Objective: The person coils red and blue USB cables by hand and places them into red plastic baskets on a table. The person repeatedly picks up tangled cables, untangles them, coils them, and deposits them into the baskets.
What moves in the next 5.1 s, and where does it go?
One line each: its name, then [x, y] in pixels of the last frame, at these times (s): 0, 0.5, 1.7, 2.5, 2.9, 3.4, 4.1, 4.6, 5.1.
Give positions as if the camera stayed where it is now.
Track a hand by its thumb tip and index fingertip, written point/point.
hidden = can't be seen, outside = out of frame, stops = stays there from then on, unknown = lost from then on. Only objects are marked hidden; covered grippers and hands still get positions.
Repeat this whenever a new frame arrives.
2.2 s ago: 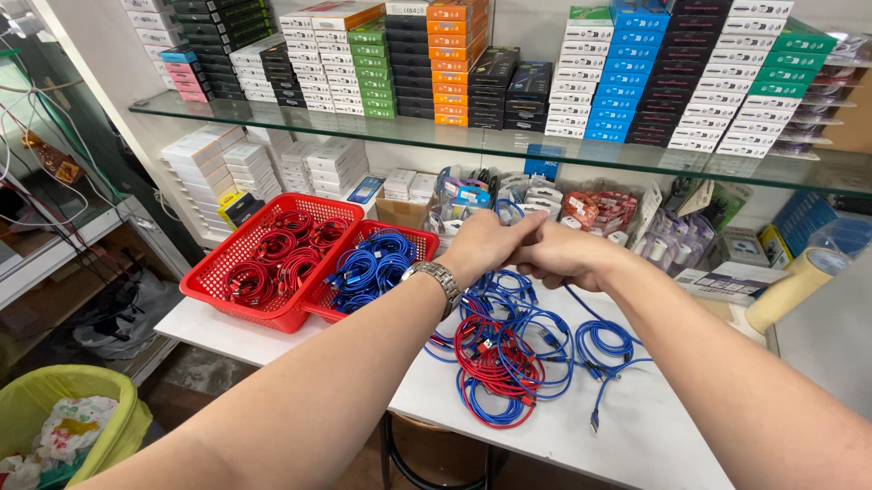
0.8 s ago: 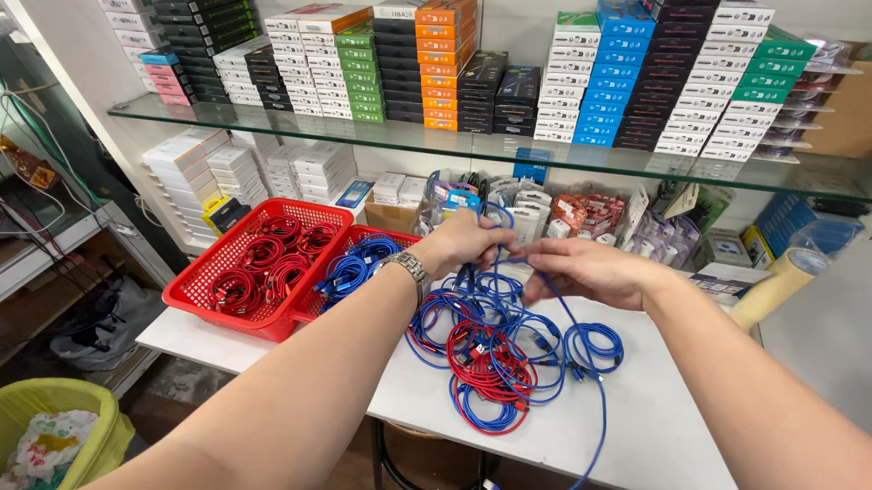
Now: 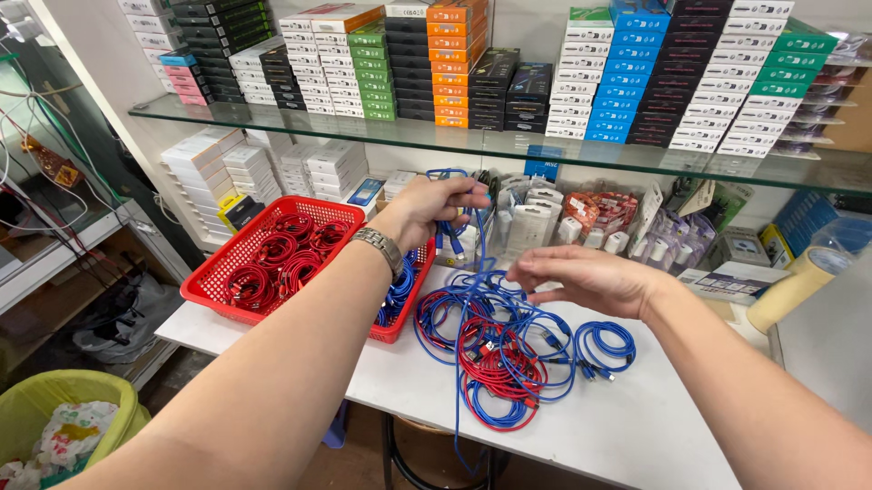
blue USB cable: [461, 225] [442, 223] [523, 230] [520, 228] [495, 203] [537, 204] [523, 243] [477, 260] [508, 220]
left hand: [474, 180]/[486, 189] [430, 177]/[440, 189] [510, 189]/[535, 213] [516, 175]/[537, 208] [517, 195]/[524, 190] [525, 159]/[551, 169] [520, 192]/[532, 212] [500, 245]/[479, 254] [494, 172]/[506, 183]
right hand: [521, 257]/[504, 264] [538, 331]/[531, 344] [602, 196]/[589, 209] [622, 209]/[609, 220] [498, 296]/[469, 311] [552, 249]/[539, 254] [565, 263]/[558, 271] [525, 285]/[507, 299] [534, 258]/[531, 258]

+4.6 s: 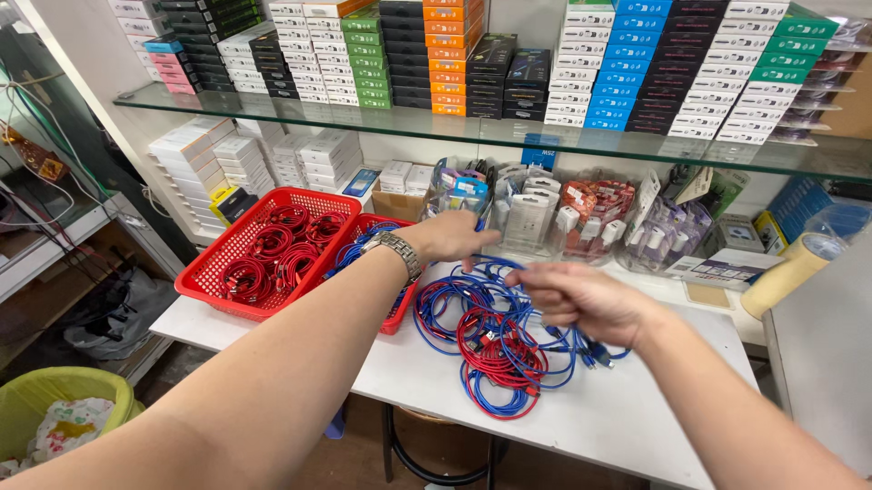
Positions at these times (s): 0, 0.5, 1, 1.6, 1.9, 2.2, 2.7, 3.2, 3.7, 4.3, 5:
blue USB cable: [477, 248] [509, 206] [489, 209] [507, 227] [527, 234] [512, 234] [535, 235] [529, 219] [540, 252] [488, 266] [379, 294]
left hand: [500, 231]/[478, 241] [494, 157]/[507, 168] [503, 193]/[505, 201] [509, 189]/[520, 197] [531, 197]/[543, 205] [514, 198]/[525, 203] [540, 196]/[553, 205] [542, 211]/[549, 217] [558, 218]/[565, 236] [488, 256]/[476, 245] [351, 286]/[361, 269]
right hand: [527, 271]/[509, 286] [535, 245]/[531, 245] [502, 246]/[481, 235] [552, 258]/[566, 218] [508, 274]/[494, 268] [508, 288]/[498, 270] [520, 267]/[512, 267] [559, 242]/[541, 229] [571, 244]/[556, 237] [500, 252]/[493, 255] [382, 291]/[391, 290]

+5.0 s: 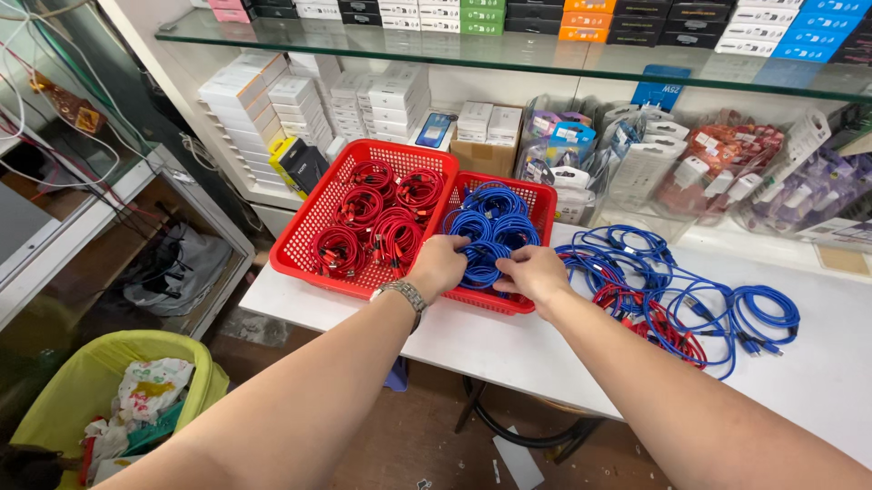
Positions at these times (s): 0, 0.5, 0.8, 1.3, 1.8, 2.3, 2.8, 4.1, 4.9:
blue USB cable: [481, 263] [514, 257] [467, 264] stops
red USB cable: [640, 317] [640, 317] [606, 320] [668, 297] [742, 262] [773, 175] [657, 199] [698, 215] [843, 150]
left hand: [459, 257]/[465, 236] [506, 247]/[505, 233] [570, 255]/[568, 248] [624, 249]/[630, 285] [782, 218]/[777, 198] [685, 165]/[653, 152] [569, 150]/[576, 166] [590, 140]/[591, 140] [746, 188]/[737, 223]
right hand: [498, 264]/[504, 261] [522, 266]/[528, 267] [596, 326]/[605, 319] [698, 280]/[685, 282] [746, 262]/[721, 255] [810, 170]/[786, 187] [802, 256]/[779, 263] outside outside

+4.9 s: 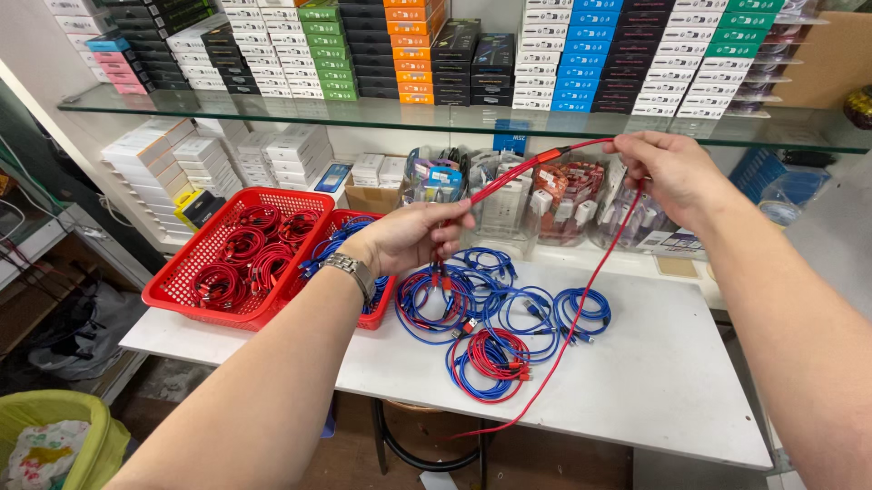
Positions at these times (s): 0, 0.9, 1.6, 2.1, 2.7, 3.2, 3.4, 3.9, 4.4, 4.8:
red USB cable: [525, 170] [521, 229] [519, 232] [554, 173] [545, 228] [511, 234] [520, 243] [501, 181] [519, 230] [501, 198]
left hand: [466, 199]/[469, 226] [518, 221]/[525, 240] [528, 219]/[523, 231] [540, 131]/[556, 136] [550, 184]/[559, 204] [527, 210]/[517, 240] [546, 205]/[538, 238] [513, 146]/[525, 158] [530, 188]/[531, 219] [516, 182]/[515, 193]
right hand: [615, 139]/[604, 150] [576, 227]/[563, 243] [558, 251]/[544, 272] [546, 258]/[526, 266] [592, 226]/[585, 230] [578, 219]/[562, 229] [615, 203]/[602, 214] [496, 289]/[478, 299] [591, 211]/[590, 219] [512, 246]/[500, 242]

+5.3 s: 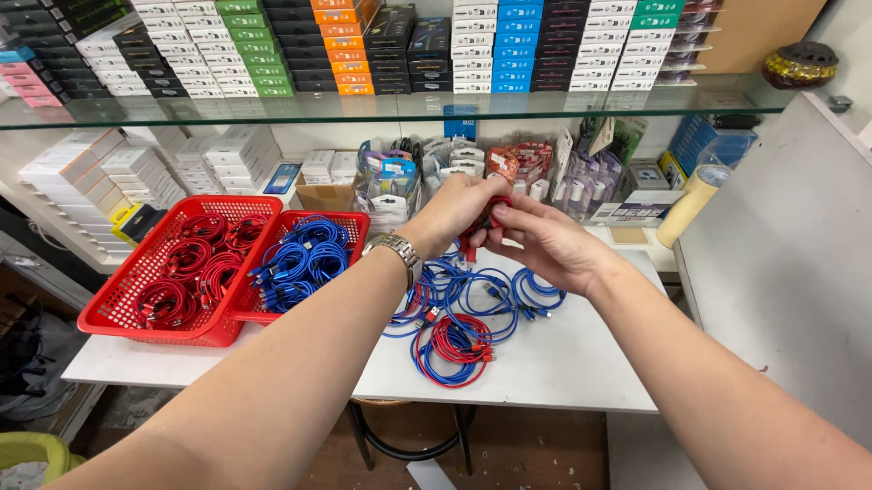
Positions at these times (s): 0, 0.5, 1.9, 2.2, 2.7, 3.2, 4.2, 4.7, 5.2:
red USB cable: [484, 220] [500, 225] [224, 234] [212, 246] [199, 273] [218, 273] stops
blue USB cable: [486, 302] [486, 302] [486, 302] [486, 302] [486, 302] [486, 302] [483, 300] [482, 298] [473, 284]
left hand: [505, 183]/[505, 215] [502, 220]/[501, 213] [213, 231]/[216, 227] [204, 246]/[208, 243] [194, 277]/[185, 277] [222, 280]/[205, 276] [382, 225]/[384, 236] [449, 251]/[450, 258] [457, 260]/[458, 231]
right hand: [500, 211]/[490, 206] [504, 214]/[509, 215] [254, 235]/[269, 230] [239, 247]/[251, 243] [231, 275]/[242, 271] [258, 279]/[266, 275] [386, 236]/[390, 241] [505, 302]/[511, 294] [482, 268]/[486, 266]

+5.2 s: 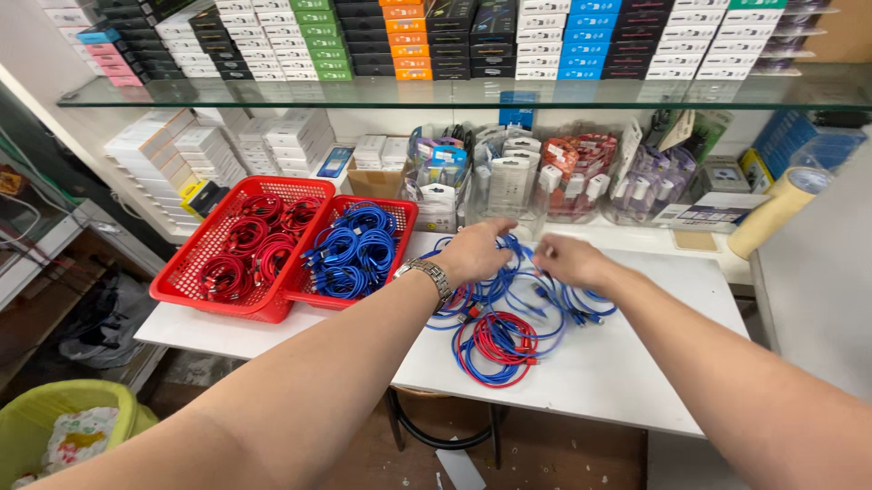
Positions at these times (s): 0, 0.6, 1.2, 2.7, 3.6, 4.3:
blue USB cable: [526, 279] [522, 173] [520, 218] [526, 189] [436, 186] [494, 200]
small coiled blue USB cable: [587, 297] [587, 297] [587, 297] [548, 265] stops
left hand: [512, 253]/[515, 222] [438, 155]/[446, 164] [529, 201]/[528, 226] [551, 203]/[559, 211] [438, 163]/[447, 170] [481, 155]/[493, 180]
right hand: [536, 263]/[541, 261] [639, 202]/[619, 221] [518, 230]/[511, 233] [580, 147]/[556, 159] [626, 230]/[626, 239] [602, 215]/[590, 229]

